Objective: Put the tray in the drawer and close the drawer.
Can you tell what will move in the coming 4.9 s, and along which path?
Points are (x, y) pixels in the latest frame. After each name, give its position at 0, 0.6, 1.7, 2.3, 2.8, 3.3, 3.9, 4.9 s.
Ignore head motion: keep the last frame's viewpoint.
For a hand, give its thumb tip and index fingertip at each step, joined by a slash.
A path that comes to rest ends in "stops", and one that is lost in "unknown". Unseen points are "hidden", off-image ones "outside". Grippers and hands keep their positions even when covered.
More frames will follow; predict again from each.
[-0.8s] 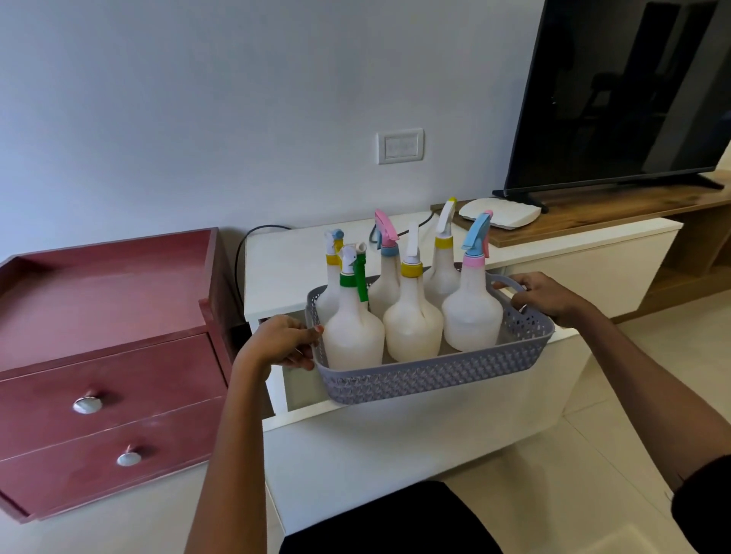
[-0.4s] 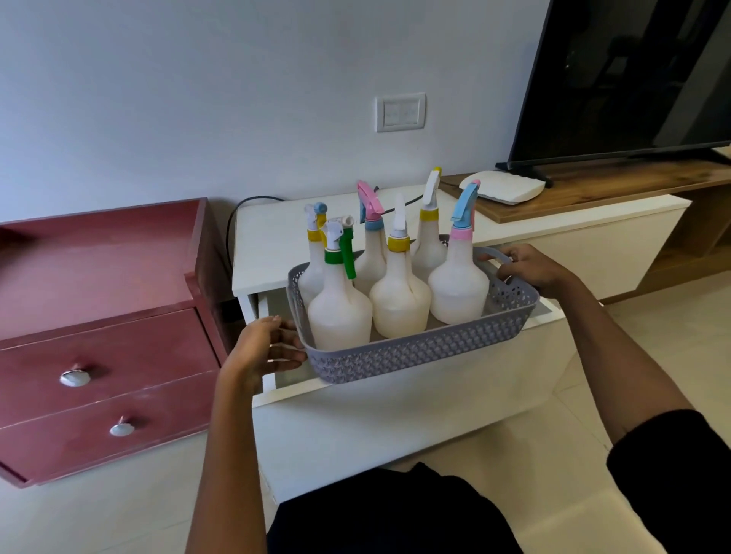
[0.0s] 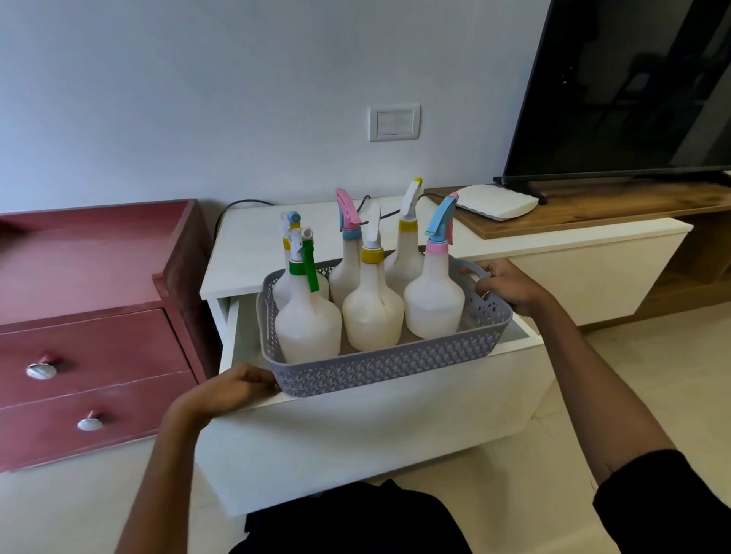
gray plastic tray of spray bottles: (383, 331) (393, 350) (379, 377) (376, 386) (377, 388) (375, 392) stops
white drawer: (383, 420) (418, 447) (403, 458) stops
spray bottle with pink trigger and blue collar: (351, 265) (351, 294) (349, 338) (346, 347) (347, 351) (347, 357) (350, 356) (341, 379)
left hand: (280, 389)/(294, 400) (291, 386)/(289, 413) (279, 398)/(280, 395) (287, 401)/(283, 399) (288, 403)/(285, 401) (289, 413)/(286, 408) (285, 370)/(280, 375) (298, 354)/(293, 356)
right hand: (481, 293)/(461, 275) (479, 311)/(461, 294) (444, 357)/(443, 343) (442, 368)/(442, 354) (443, 372)/(442, 357) (445, 378)/(443, 364) (451, 346)/(448, 333) (338, 396)/(340, 383)

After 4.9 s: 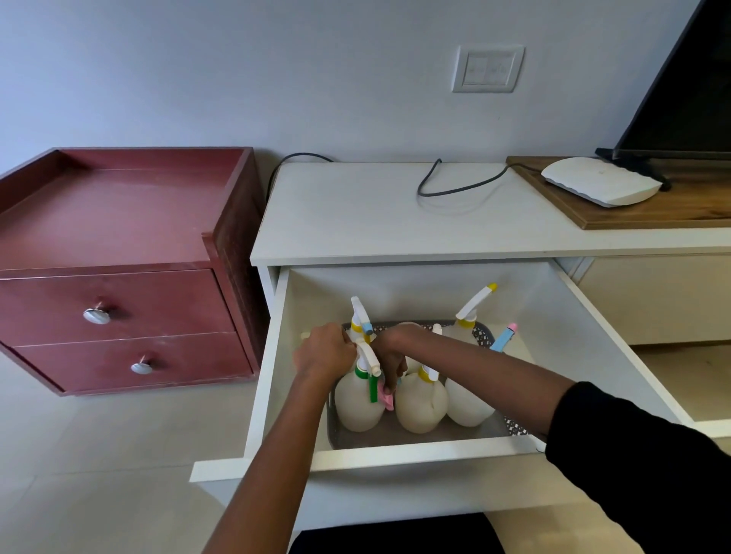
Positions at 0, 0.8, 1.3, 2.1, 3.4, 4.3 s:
white drawer: (451, 485) (451, 485) (451, 485) (454, 475) (417, 328) (405, 304)
spray bottle with pink trigger and blue collar: (389, 371) (404, 347) (404, 349) (398, 364) hidden hidden
left hand: (348, 340)/(342, 340) (350, 340)/(346, 341) (349, 340)/(348, 339) (408, 418)/(399, 424) (385, 250)/(365, 210) (390, 245)/(365, 210)
right hand: (385, 391)/(387, 374) (416, 302)/(415, 299) (403, 299)/(417, 289) (433, 397)/(437, 409) (398, 259)/(401, 239) (390, 258)/(396, 234)

